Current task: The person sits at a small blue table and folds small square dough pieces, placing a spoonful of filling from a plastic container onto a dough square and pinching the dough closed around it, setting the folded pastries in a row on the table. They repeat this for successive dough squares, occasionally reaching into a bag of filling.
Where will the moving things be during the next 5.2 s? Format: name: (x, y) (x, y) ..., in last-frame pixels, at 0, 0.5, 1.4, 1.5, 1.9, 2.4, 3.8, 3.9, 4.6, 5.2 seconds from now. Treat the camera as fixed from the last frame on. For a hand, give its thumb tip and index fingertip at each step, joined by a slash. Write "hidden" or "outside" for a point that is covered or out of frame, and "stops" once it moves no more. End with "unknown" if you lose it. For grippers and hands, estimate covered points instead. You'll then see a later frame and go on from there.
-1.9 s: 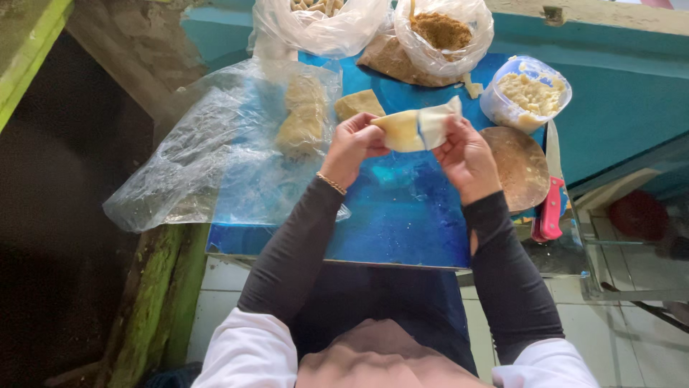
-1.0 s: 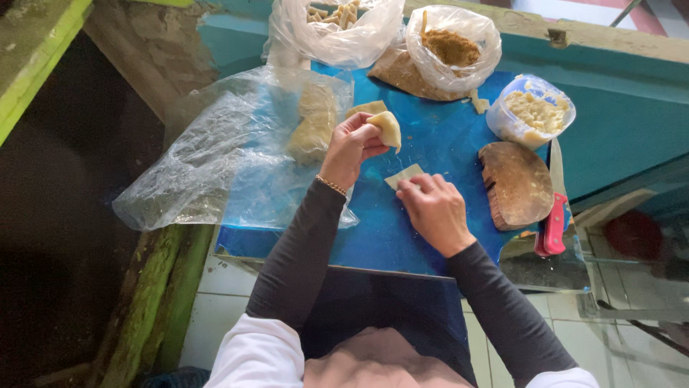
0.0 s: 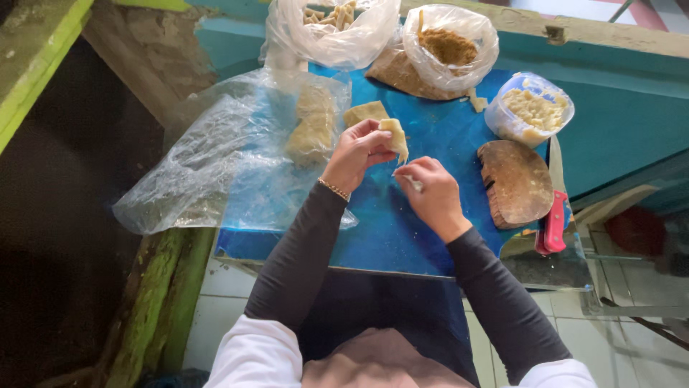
small stack of dough wrappers, thinning to one sheet: (394, 138) (405, 145) (416, 161) (420, 161) (418, 163) (403, 139) (388, 130) stops
thin pale dough wrapper: hidden hidden hidden hidden hidden (454, 160) (416, 198) stops
left hand: (387, 133)/(388, 131) (399, 140)/(397, 141) (416, 157)/(415, 152) (416, 157)/(414, 151) (417, 157)/(414, 151) (390, 131)/(391, 128) (378, 121)/(376, 118) (379, 120)/(376, 118) (383, 124)/(379, 119) (383, 124)/(380, 120)
right hand: (395, 176)/(396, 169) (428, 165)/(433, 156) (433, 160)/(429, 154) (439, 157)/(434, 152) (436, 157)/(430, 156) (475, 159)/(475, 155) (409, 212)/(410, 199) (424, 198)/(423, 187) (412, 165)/(415, 160) (428, 189)/(433, 184)

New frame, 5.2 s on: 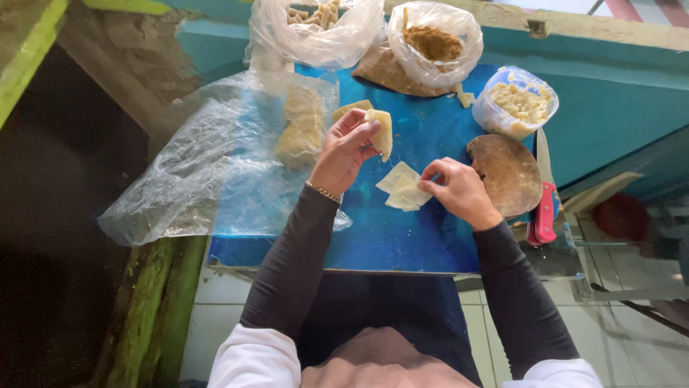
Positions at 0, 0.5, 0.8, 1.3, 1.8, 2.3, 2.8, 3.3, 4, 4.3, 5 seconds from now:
small stack of dough wrappers, thinning to one sheet: (380, 131) (379, 135) (397, 146) (407, 157) (407, 161) (387, 139) (387, 139) (402, 151) (415, 164) (416, 170) (419, 171)
thin pale dough wrapper: hidden hidden hidden hidden (435, 167) (414, 196) (408, 211) stops
left hand: (373, 123)/(369, 119) (373, 125)/(373, 122) (393, 140)/(393, 139) (403, 153)/(402, 147) (396, 151)/(395, 144) (377, 132)/(374, 126) (378, 133)/(375, 126) (392, 147)/(395, 140) (414, 165)/(413, 161) (410, 169)/(414, 164) (416, 173)/(416, 165)
right hand: (419, 186)/(424, 180) (429, 172)/(432, 169) (411, 157)/(418, 143) (417, 156)/(418, 149) (456, 162)/(446, 158) (427, 203)/(429, 198) (405, 227)/(404, 212) (411, 225)/(409, 212) (419, 174)/(424, 167) (424, 175)/(426, 170) (434, 176)/(427, 169)

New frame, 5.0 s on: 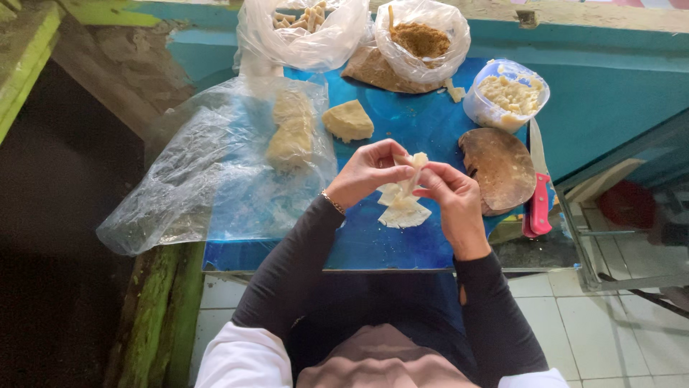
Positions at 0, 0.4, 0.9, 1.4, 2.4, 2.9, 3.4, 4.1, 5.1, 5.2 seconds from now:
small stack of dough wrappers, thinning to one sheet: (412, 168) (410, 163) (409, 167) (403, 168) (373, 141) (373, 142) (374, 141) (392, 154) (397, 167) (392, 158)
thin pale dough wrapper: hidden hidden hidden (419, 179) (440, 198) (429, 203) (406, 215) stops
left hand: (408, 170)/(409, 162) (408, 167)/(408, 159) (407, 174)/(408, 157) (403, 173)/(406, 159) (364, 137)/(364, 118) (366, 137)/(364, 119) (365, 137)/(365, 118) (387, 152)/(387, 136) (393, 152)/(398, 154) (386, 145)/(391, 145)
right hand: (427, 172)/(420, 166) (415, 178)/(419, 166) (429, 171)/(422, 167) (428, 174)/(427, 163) (447, 199)/(447, 196) (442, 194)/(434, 197) (407, 228)/(409, 218) (415, 222)/(419, 210) (440, 176)/(430, 171) (446, 177)/(435, 173)

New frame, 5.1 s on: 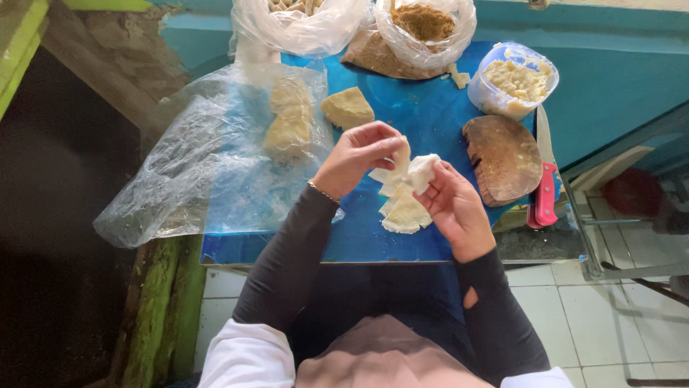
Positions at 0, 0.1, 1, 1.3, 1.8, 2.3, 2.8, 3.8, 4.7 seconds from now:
small stack of dough wrappers, thinning to one sheet: (398, 156) (394, 147) (392, 142) (384, 158) (406, 209) (406, 207) (410, 228) (399, 230) (429, 259)
thin pale dough wrapper: (423, 171) (429, 171) (408, 214) (405, 218) (409, 227) stops
left hand: (395, 141)/(399, 143) (387, 134)/(393, 134) (386, 130)/(391, 131) (381, 137)/(383, 142) (401, 217)/(413, 201) (406, 205)/(405, 198) (388, 230)/(394, 223) (392, 243)/(406, 205) (409, 265)/(404, 264)
right hand: (443, 165)/(433, 161) (450, 167)/(438, 162) (415, 237)/(411, 225) (417, 219)/(419, 212) (427, 215)/(421, 204) (425, 216)/(423, 202) (432, 240)/(424, 227) (410, 227)/(408, 220) (432, 245)/(427, 235)

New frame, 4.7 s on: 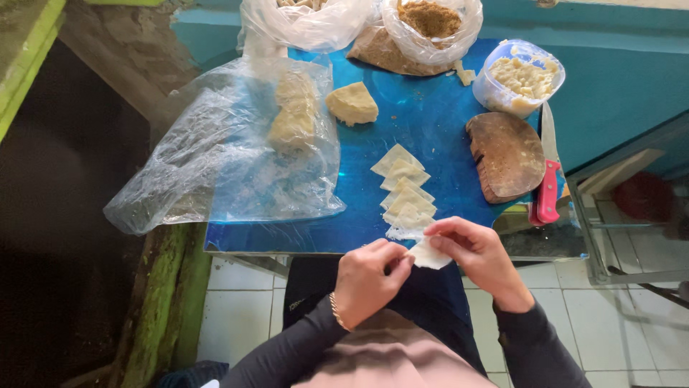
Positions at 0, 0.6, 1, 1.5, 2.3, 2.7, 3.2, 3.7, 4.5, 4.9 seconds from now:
small stack of dough wrappers, thinning to one sheet: (428, 253) (413, 237) (436, 270) (479, 220) (488, 206) stops
thin pale dough wrapper: (408, 221) (408, 221) (408, 221) (408, 221) (428, 226) (419, 255) (435, 252) (418, 259) (419, 246) (421, 224)
left hand: (409, 260)/(404, 259) (402, 247)/(391, 249) (416, 280)/(407, 284) (394, 238)/(388, 236) (420, 227)/(424, 224) (403, 256)/(402, 231) (394, 270)/(394, 247) (399, 252)/(413, 255) (413, 239)/(417, 237) (412, 218)/(413, 207)
right hand: (433, 241)/(428, 231) (413, 225)/(410, 209) (444, 257)/(440, 244) (484, 212)/(482, 199) (444, 216)/(438, 209) (438, 243)/(433, 233) (440, 252)/(438, 237) (420, 298)/(398, 262) (432, 250)/(427, 239) (425, 228)/(430, 223)

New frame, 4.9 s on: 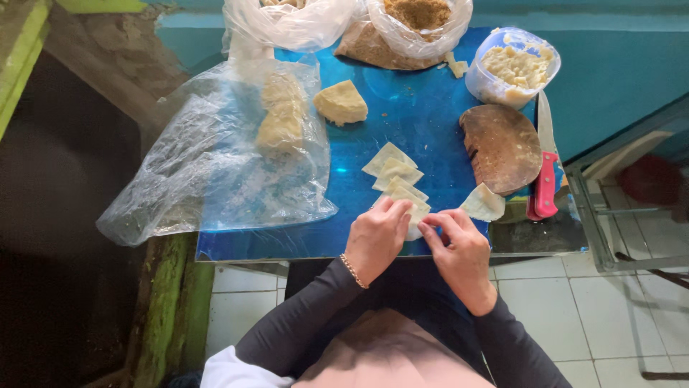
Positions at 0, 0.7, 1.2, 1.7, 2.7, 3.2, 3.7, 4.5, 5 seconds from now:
small stack of dough wrappers, thinning to one sheet: (482, 204) (482, 204) (478, 203) (434, 270) (409, 238) stops
left hand: (408, 216)/(409, 205) (395, 229)/(395, 203) (418, 222)/(418, 213) (427, 269)/(432, 260) (397, 235)/(397, 221) (396, 227)/(400, 222) (401, 225)/(408, 216) stops
right hand: (423, 225)/(427, 220) (426, 220)/(433, 205) (489, 202)/(501, 203) (446, 276)/(444, 257) (416, 233)/(423, 219) (417, 237)/(423, 228) (419, 238)/(425, 223) (416, 240)/(420, 229) (418, 240)/(421, 231)

